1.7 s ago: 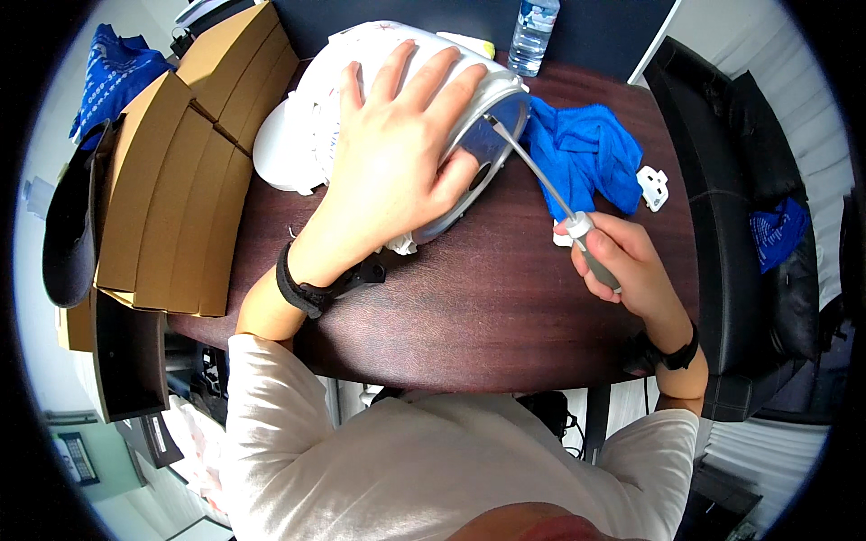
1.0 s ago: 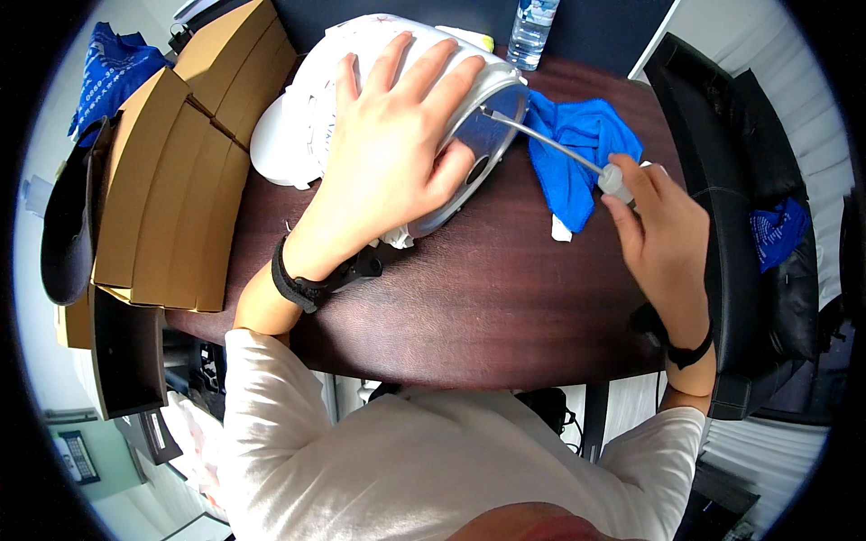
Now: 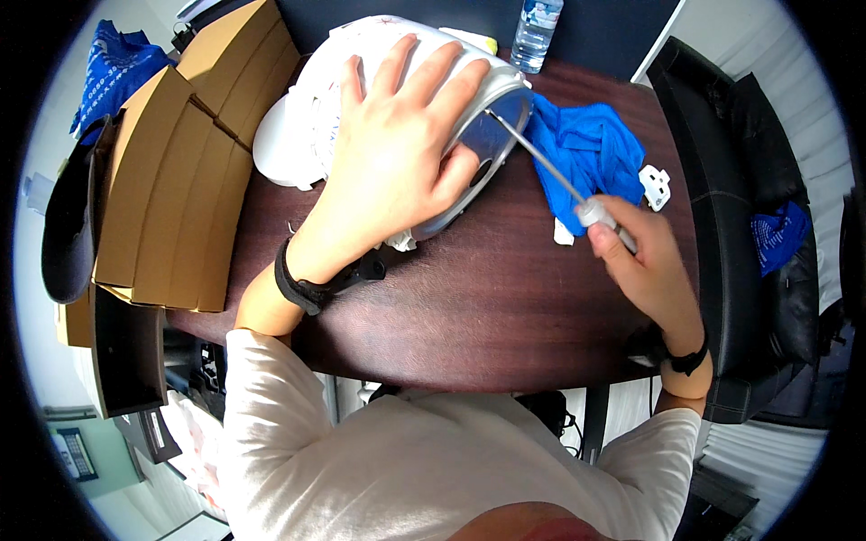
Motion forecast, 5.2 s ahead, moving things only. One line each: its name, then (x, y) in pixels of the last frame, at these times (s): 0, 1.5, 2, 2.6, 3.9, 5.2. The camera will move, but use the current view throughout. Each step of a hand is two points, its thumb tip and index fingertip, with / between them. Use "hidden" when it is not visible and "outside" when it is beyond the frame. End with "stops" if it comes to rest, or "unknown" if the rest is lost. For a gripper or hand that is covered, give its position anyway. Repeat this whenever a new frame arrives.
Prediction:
white rice cooker: (409, 119) (402, 116) (425, 122) (424, 122) (398, 143) (417, 124)
gray-handled flathead screwdriver: (585, 207) (538, 117) (678, 181) (680, 187) (542, 142) (605, 140)
left hand: (449, 141)/(481, 62) (459, 141)/(481, 64) (446, 141)/(476, 64) (444, 144)/(474, 66) (381, 190)/(376, 101) (426, 171)/(439, 96)
right hand: (593, 225)/(587, 208) (514, 128)/(526, 110) (667, 185)/(668, 196) (665, 190)/(667, 201) (519, 143)/(507, 141) (556, 155)/(557, 147)

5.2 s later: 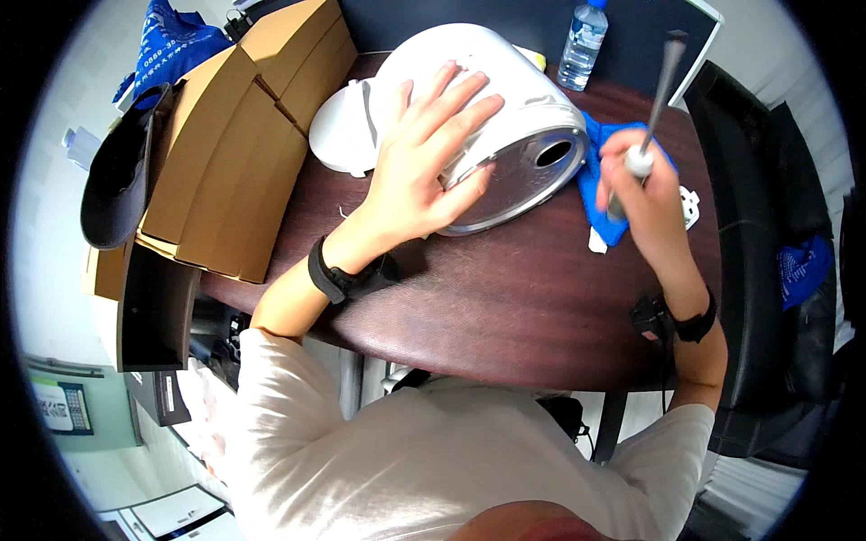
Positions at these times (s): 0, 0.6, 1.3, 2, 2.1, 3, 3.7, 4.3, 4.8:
white rice cooker: (479, 124) (479, 96) stops
gray-handled flathead screwdriver: (640, 154) (581, 216) (586, 214) (611, 202) (608, 210) (641, 178) (609, 217) (610, 224) (641, 186)
left hand: (483, 167)/(501, 102) (500, 117)/(519, 61) (508, 122)/(527, 64) (512, 125)/(529, 65) stops
right hand: (597, 164)/(598, 158) (578, 237)/(570, 210) (574, 233)/(581, 208) (608, 224)/(605, 185) (607, 230)/(603, 190) (641, 194)/(650, 169) (628, 224)/(602, 241) (612, 244)/(608, 243) (645, 203)/(657, 179)

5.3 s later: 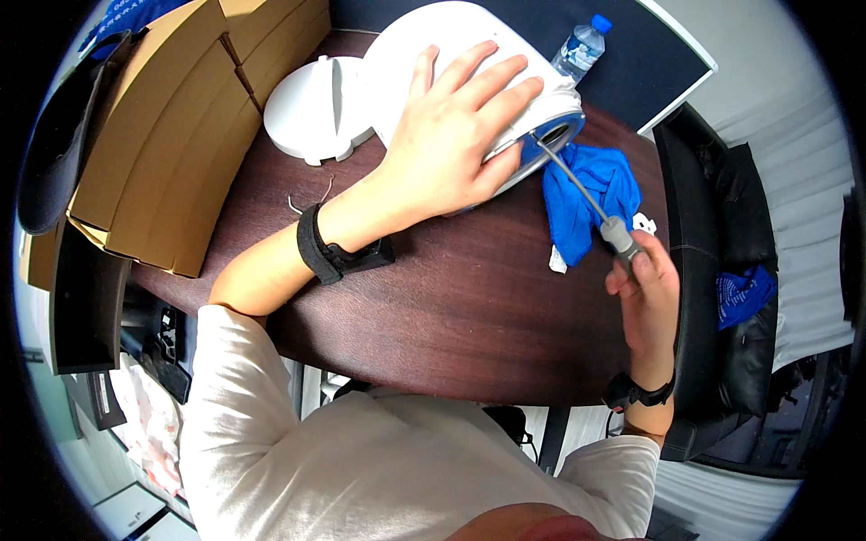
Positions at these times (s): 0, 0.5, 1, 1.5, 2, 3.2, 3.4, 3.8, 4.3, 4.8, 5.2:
gray-handled flathead screwdriver: (610, 223) (635, 201) (619, 225) (619, 213) (641, 206) (586, 221) (594, 216) (614, 208) (576, 233) (604, 211) (582, 230)
right hand: (636, 252)/(626, 231) (648, 239)/(664, 207) (631, 260)/(644, 235) (641, 243)/(639, 222) (651, 253)/(676, 216) (618, 242)/(596, 230) (622, 239)/(609, 228) (625, 241)/(642, 218) (612, 245)/(574, 264) (613, 237)/(629, 224) (618, 242)/(589, 262)

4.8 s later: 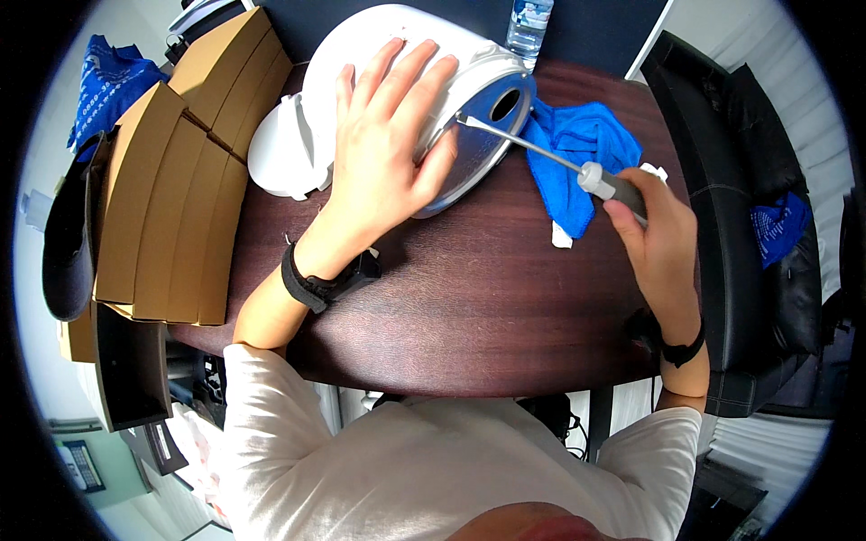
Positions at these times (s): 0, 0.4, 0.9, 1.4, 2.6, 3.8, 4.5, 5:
gray-handled flathead screwdriver: (586, 174) (568, 200) (556, 210) (578, 186) (555, 227) (589, 196) (562, 223) (597, 179)
right hand: (601, 201)/(619, 182) (608, 205)/(586, 233) (587, 221)/(574, 246) (601, 202)/(604, 207) (584, 230)/(565, 288) (599, 220)/(600, 222) (586, 229)/(571, 278) (599, 209)/(624, 185)

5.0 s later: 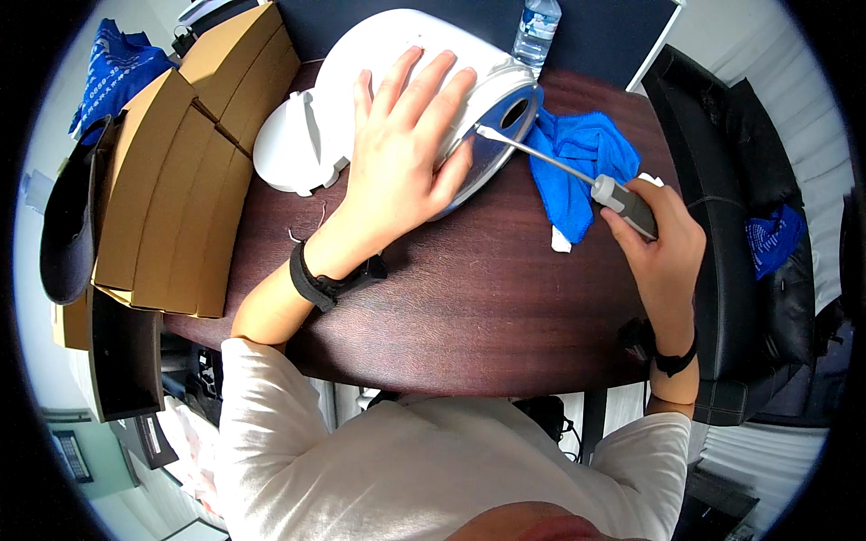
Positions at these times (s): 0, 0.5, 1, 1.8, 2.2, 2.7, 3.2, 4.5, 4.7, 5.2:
white rice cooker: (425, 111) (427, 110) (427, 110) (427, 111) (424, 107) (419, 107) hidden (448, 113) (446, 113) (432, 116)
gray-handled flathead screwdriver: (599, 187) (572, 221) (573, 220) (597, 197) (514, 118) (499, 125) (506, 118) (673, 192) (681, 185) (580, 218)
right hand: (600, 215)/(624, 193) (596, 230)/(575, 264) (595, 231)/(575, 263) (582, 214)/(593, 209) (483, 135)/(497, 127) (478, 143)/(494, 114) (479, 135)/(494, 117) (661, 198)/(660, 203) (668, 190)/(665, 198) (574, 232)/(574, 246)

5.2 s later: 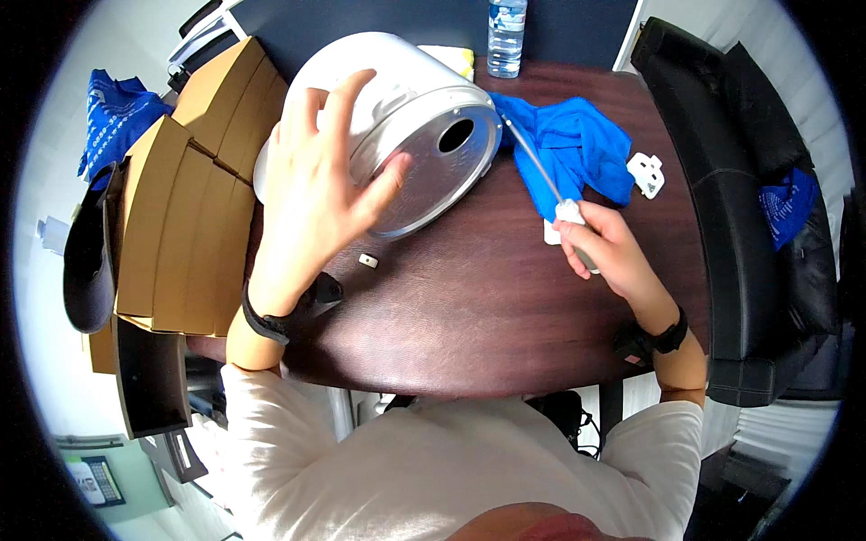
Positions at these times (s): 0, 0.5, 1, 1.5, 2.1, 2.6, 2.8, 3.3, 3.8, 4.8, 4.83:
white rice cooker: (390, 130) (392, 132) (407, 124) (407, 122) (401, 118) (394, 124) (395, 126) (391, 126) (387, 129) stops
gray-handled flathead screwdriver: (566, 207) (567, 211) (575, 206) (550, 228) (529, 219) (522, 225) (525, 227) (526, 229) (524, 236) (518, 222) (521, 217)
left hand: (392, 158)/(370, 78) (388, 155)/(380, 97) (394, 153)/(361, 106) (408, 147)/(411, 71) (418, 134)/(431, 67) (419, 139)/(443, 71) (421, 137)/(443, 70) (425, 138)/(439, 71) stops
right hand: (560, 223)/(563, 237) (560, 226)/(556, 236) (566, 222)/(565, 233) (548, 240)/(537, 248) (530, 231)/(512, 240) (527, 234)/(505, 250) (529, 235)/(507, 254) (535, 233)/(511, 257) (532, 237)/(509, 270) (524, 229)/(516, 254) (527, 225)/(520, 249)

